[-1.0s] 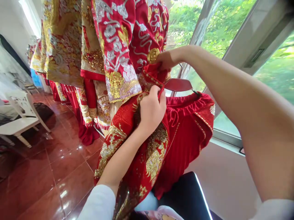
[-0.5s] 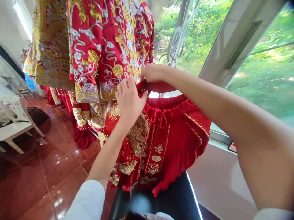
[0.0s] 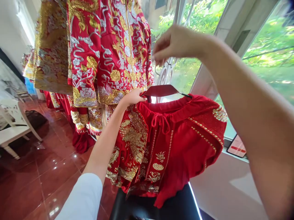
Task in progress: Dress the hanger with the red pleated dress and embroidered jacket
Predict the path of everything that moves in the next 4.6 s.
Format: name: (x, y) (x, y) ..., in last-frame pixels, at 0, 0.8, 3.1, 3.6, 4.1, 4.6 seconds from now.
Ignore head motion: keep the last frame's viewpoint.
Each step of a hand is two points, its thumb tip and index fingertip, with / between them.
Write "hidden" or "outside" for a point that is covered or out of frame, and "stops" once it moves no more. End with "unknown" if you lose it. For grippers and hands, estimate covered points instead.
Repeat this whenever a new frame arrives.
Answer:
red jacket with gold phoenix embroidery: (129, 141) (130, 139) hidden (139, 141) (139, 138) (139, 138)
dark red wooden hanger: (161, 90) (162, 89) hidden (178, 91) (182, 91) (183, 92)
right hand: (154, 60)/(152, 65) (158, 99)/(156, 100) unknown

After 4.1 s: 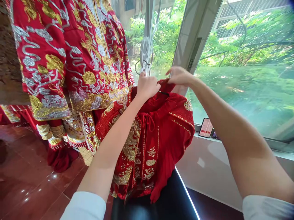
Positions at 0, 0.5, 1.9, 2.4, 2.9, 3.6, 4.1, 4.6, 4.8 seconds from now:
red jacket with gold phoenix embroidery: (128, 144) (127, 143) (126, 141) (127, 146) (127, 144) (128, 126) (129, 124) (135, 128) (147, 139)
red pleated dress: (161, 141) (160, 139) (160, 145) (159, 143) (162, 148) (155, 160) (150, 161) (148, 163) (143, 183)
dark red wooden hanger: (161, 91) (161, 92) (162, 92) (163, 92) (164, 92) (143, 91) stops
left hand: (157, 83)/(156, 86) (159, 82)/(156, 86) (165, 85)/(159, 91) (166, 82)/(159, 92) (168, 87)/(163, 89) (170, 108)/(164, 111) (161, 111)/(162, 105) (164, 115)/(163, 115) (150, 118)/(152, 117)

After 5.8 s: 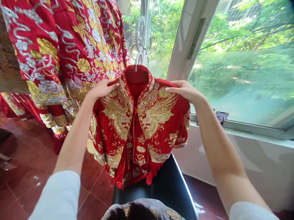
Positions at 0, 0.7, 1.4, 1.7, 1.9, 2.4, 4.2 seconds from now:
right hand: (165, 88)/(163, 90) (148, 129)/(151, 117) (138, 141)/(138, 130) (157, 161)/(166, 159) (156, 160)/(158, 157) (140, 172)/(141, 166) (141, 168)/(143, 165)

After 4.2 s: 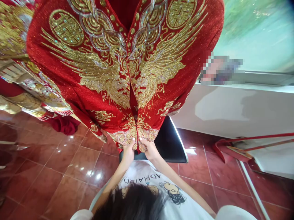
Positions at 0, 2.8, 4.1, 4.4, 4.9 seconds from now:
red jacket with gold phoenix embroidery: (131, 79) (127, 91) (129, 89) stops
left hand: (134, 138)/(130, 133) (131, 132)/(126, 131) (40, 29)/(47, 48) (63, 20)/outside (86, 19)/(83, 24)
right hand: (140, 138)/(141, 134) (114, 43)/(116, 32) outside/(188, 8) (129, 34)/(120, 19) (115, 42)/(119, 46)

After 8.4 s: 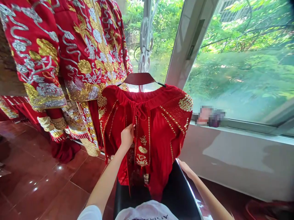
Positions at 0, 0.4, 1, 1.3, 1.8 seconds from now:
red pleated dress: (149, 134) (148, 135) (146, 142) (145, 135) (142, 137)
left hand: (133, 125)/(135, 128) (132, 163)/(132, 167) (129, 123)/(133, 123) (129, 134)/(120, 134) (130, 122)/(129, 125)

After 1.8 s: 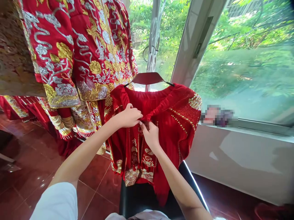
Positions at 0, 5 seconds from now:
red pleated dress: (154, 134) (153, 128)
right hand: (141, 122)/(140, 124) (180, 154)/(179, 152)

